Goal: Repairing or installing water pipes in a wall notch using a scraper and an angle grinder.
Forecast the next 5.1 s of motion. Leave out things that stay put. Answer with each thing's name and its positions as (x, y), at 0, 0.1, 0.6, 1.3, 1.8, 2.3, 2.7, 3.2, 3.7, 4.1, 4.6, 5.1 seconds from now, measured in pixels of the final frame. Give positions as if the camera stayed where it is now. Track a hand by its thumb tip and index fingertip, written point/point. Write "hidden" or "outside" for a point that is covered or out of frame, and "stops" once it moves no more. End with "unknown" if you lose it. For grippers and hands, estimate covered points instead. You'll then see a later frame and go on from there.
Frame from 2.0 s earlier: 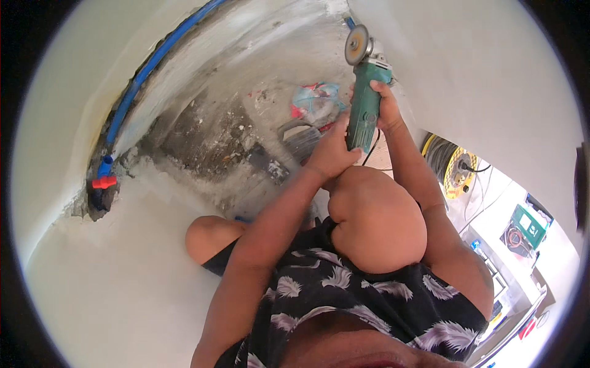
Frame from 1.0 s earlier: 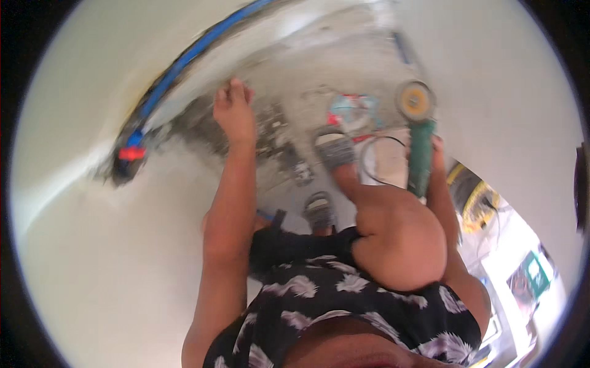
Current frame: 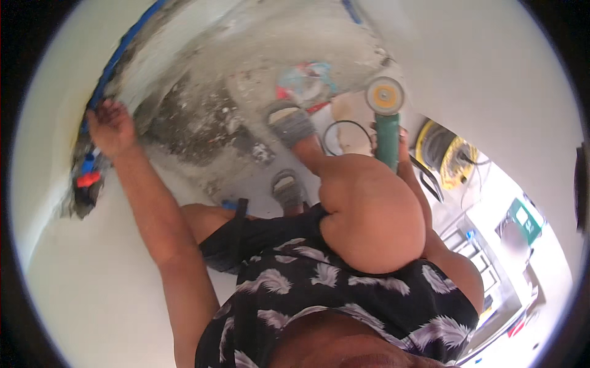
green angle grinder: (386, 126) (385, 130) (381, 119) (354, 125) (339, 133) (328, 139) (318, 147) (346, 144) (344, 154) (344, 154) hidden hidden
flat mortar-stained scraper: (254, 149) (254, 149) (254, 149) (254, 149) (254, 149) (254, 149) (254, 149) (254, 149) (253, 141) (153, 147) (106, 146) (97, 155)
left hand: (88, 114)/(96, 106) (86, 117)/(93, 108) (83, 142)/(87, 123) (99, 135)/(102, 135) (100, 137)/(101, 143) (89, 144)/(103, 132) (88, 132)/(99, 132) (87, 136)/(92, 132) (263, 137)/(249, 145) (156, 136)/(161, 131) (94, 140)/(102, 124) (89, 150)/(97, 133)
right hand: (400, 131)/(369, 127) (401, 129)/(369, 124) (395, 133)/(367, 129) (317, 210)/(308, 162) (310, 218)/(290, 166) (306, 222)/(273, 173) (300, 225)/(256, 173) (315, 213)/(299, 175) (313, 75)/(320, 63) (176, 18)/(162, 1) (174, 15)/(174, 21) (138, 27)/(138, 34)

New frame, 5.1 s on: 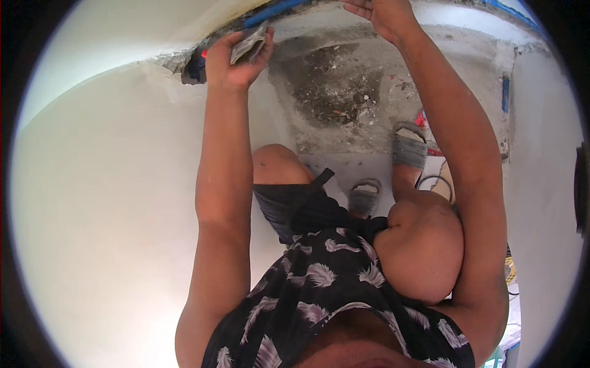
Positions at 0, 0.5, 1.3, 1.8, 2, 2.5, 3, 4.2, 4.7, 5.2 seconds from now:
flat mortar-stained scraper: (250, 44) (290, 25) (270, 51) (245, 33) (250, 28) (294, 41) (281, 25) (265, 30) (254, 60) (281, 35)
left hand: (236, 35)/(251, 29) (270, 16)/(263, 9) (267, 45)/(270, 38) (276, 43)/(240, 26) (279, 39)/(254, 12) (282, 37)/(284, 27) (260, 17)/(274, 11) (231, 23)/(247, 7) (235, 50)/(242, 38) (275, 28)/(266, 17)

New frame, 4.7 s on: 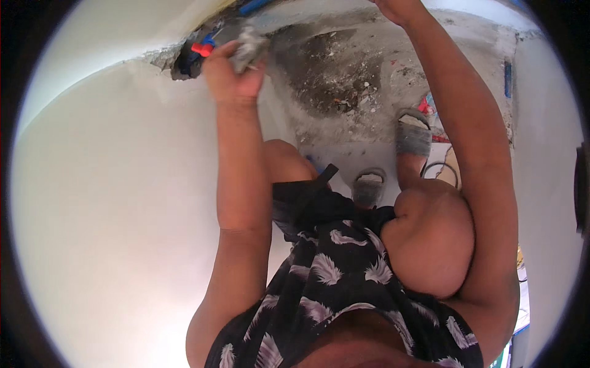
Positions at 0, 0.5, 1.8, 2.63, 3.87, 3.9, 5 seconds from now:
flat mortar-stained scraper: (248, 50) (276, 23) (283, 36) hidden (454, 77) stops
long blue water pipe: (256, 5) (256, 5) (256, 5) (256, 5) outside outside outside
left hand: (226, 41)/(234, 28) (268, 16)/(258, 6) (262, 16)/(281, 14) (229, 13)/(248, 9) (235, 7)/(245, 6) (235, 7)/(244, 6) (224, 11)/(245, 4)

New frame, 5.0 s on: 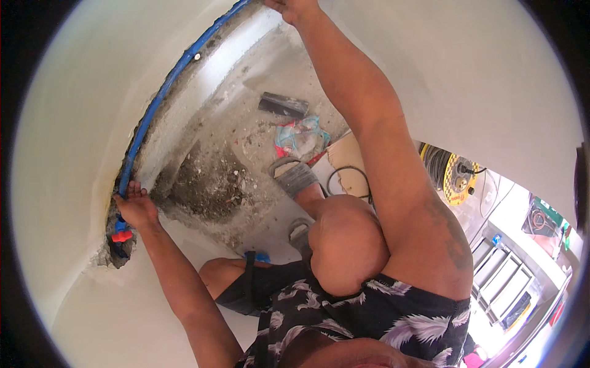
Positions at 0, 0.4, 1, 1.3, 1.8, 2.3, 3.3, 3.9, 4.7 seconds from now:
long blue water pipe: (186, 57) (186, 58) (186, 57) (187, 55) (171, 80) (180, 70) (137, 134) (145, 108) (118, 184)
left hand: (114, 195)/(122, 181) (116, 191)/(124, 187) (115, 197)/(123, 186) (113, 191)/(120, 180) (116, 192)/(121, 180) (122, 182)/(126, 170) (127, 158)/(132, 155) (122, 162)/(128, 159) (112, 174)/(122, 166)
right hand: outside outside outside outside (245, 8)/(243, 9) (224, 38)/(220, 36) (258, 50)/(255, 54) (325, 93)/(334, 94) (378, 245)/(377, 241)

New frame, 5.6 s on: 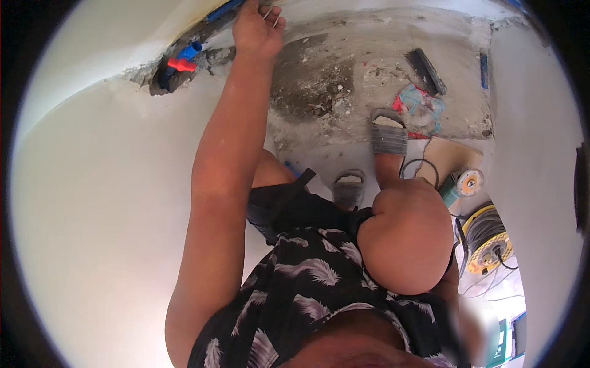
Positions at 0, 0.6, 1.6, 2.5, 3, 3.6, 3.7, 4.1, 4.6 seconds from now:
left hand: outside/(256, 3) outside/(260, 2) (206, 13)/(212, 14) (184, 21)/(196, 24) (181, 25)/(191, 22) (212, 19)/(217, 24) (214, 22)/(220, 24) (226, 36)/(233, 37) (312, 171)/(301, 176)
right hand: (401, 220)/(402, 220) (409, 180)/(409, 180) (416, 147)/(416, 151) (396, 238)/(393, 237) (386, 218)/(385, 215) (416, 204)/(415, 202) (421, 194)/(420, 193) (441, 199)/(441, 195) (478, 129)/(477, 124)

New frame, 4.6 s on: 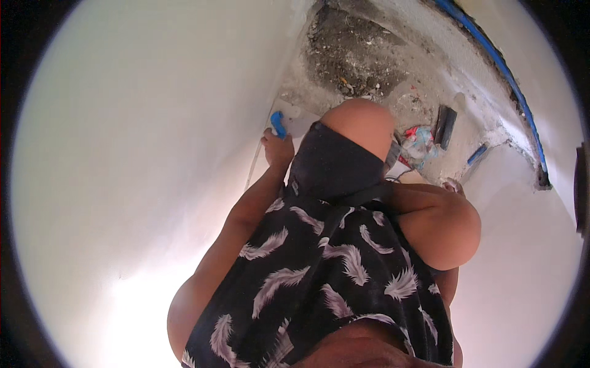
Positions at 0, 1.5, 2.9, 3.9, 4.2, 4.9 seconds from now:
blue pipe elbow fitting: (277, 123) outside outside outside outside hidden
long blue water pipe: (479, 35) (473, 30) (481, 30) (485, 33) (483, 34) (499, 54)
left hand: (289, 133)/(272, 131) outside outside outside outside outside
right hand: (444, 183)/(444, 179) (491, 47)/(481, 40) (494, 46)/(481, 35) (495, 45)/(485, 36) (492, 44)/(483, 35) (494, 42)/(481, 32)

